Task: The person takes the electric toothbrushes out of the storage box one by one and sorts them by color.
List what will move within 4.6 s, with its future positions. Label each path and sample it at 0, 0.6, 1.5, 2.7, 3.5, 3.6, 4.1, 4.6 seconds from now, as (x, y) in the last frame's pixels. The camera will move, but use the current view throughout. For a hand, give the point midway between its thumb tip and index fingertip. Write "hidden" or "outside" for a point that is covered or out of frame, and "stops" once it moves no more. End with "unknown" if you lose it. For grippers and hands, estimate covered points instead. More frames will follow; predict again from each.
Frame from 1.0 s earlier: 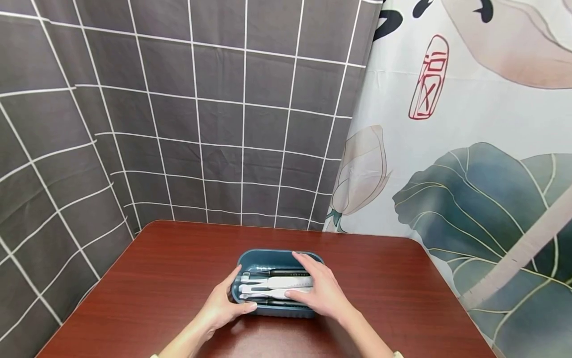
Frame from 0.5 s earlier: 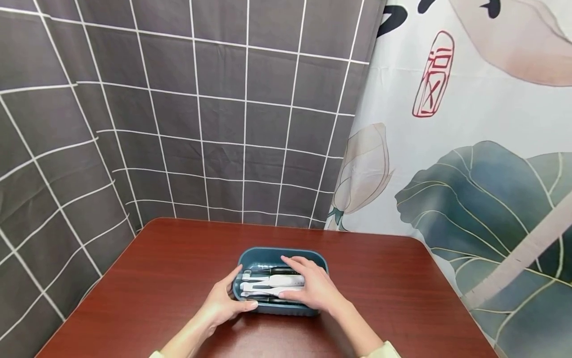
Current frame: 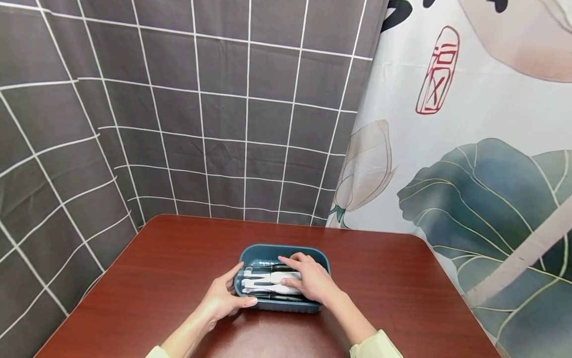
white electric toothbrush: (283, 279) (283, 279) (283, 278) (282, 274) (306, 241) (312, 237) (347, 226) (362, 230)
right hand: (283, 271) (279, 273) (275, 278) (280, 272) (307, 238) (314, 233) (353, 222) (369, 226)

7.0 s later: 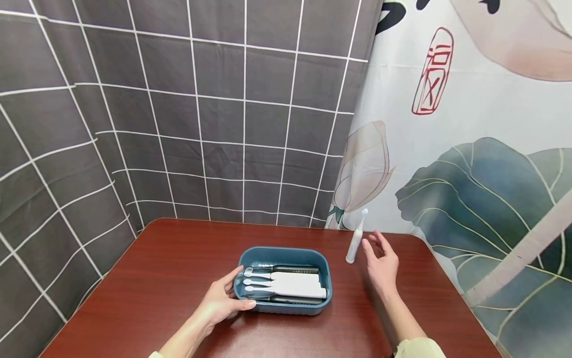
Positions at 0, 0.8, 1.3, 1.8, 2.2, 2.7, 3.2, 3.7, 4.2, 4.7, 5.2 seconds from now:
white electric toothbrush: (289, 292) (289, 292) (289, 292) (286, 290) (285, 290) (285, 287) (289, 275) (289, 275) (293, 266) (301, 260) (315, 251)
right hand: (374, 236) (309, 255) (278, 275) (273, 293) (274, 296) (275, 290) (281, 275) (282, 275) (286, 265) (298, 254) (315, 244)

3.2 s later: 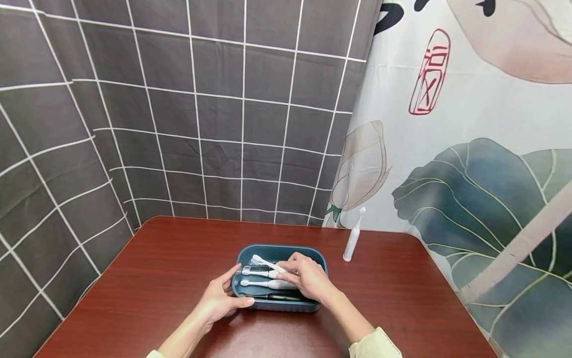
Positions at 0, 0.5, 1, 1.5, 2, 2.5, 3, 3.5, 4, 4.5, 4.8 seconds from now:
white electric toothbrush: (287, 272) (287, 272) (291, 264) (299, 258) (313, 249) (330, 247) (345, 245) (361, 243) (372, 243) (376, 244) (377, 245)
right hand: (279, 273) (280, 273) (284, 263) (296, 252) (314, 242) (333, 239) (350, 237) (368, 236) (380, 234) (383, 237) (385, 237)

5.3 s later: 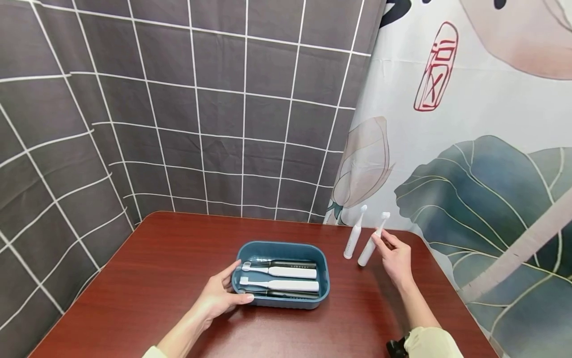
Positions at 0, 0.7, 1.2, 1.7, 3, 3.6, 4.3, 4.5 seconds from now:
right hand: (380, 234) (374, 231) (373, 232) (379, 232) (281, 269) (270, 282) stops

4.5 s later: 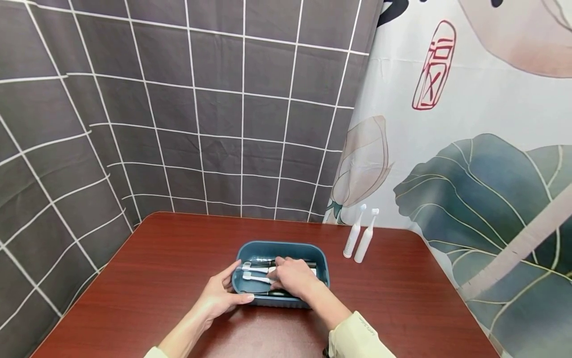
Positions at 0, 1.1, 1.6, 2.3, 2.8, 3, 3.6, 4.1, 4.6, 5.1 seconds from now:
white electric toothbrush: (281, 282) (284, 270) (290, 260) (308, 244) (347, 233) (368, 233) (390, 235) (386, 239) (381, 239) (380, 239)
right hand: (272, 285) (275, 267) (285, 256) (313, 235) (354, 226) (375, 227) (398, 229) (393, 233) (388, 233) (386, 234)

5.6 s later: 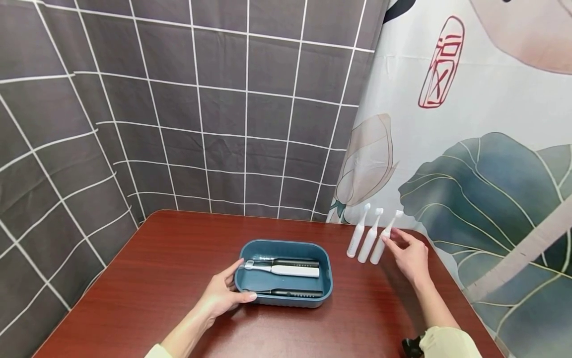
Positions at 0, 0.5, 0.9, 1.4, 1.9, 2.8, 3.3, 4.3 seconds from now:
white electric toothbrush: (284, 271) (284, 271) (284, 271) (284, 271) (284, 271) (283, 272) (282, 271) (304, 242)
right hand: (393, 234) (405, 232) (347, 238) (292, 254) (281, 269) (279, 276) (282, 271) (305, 243)

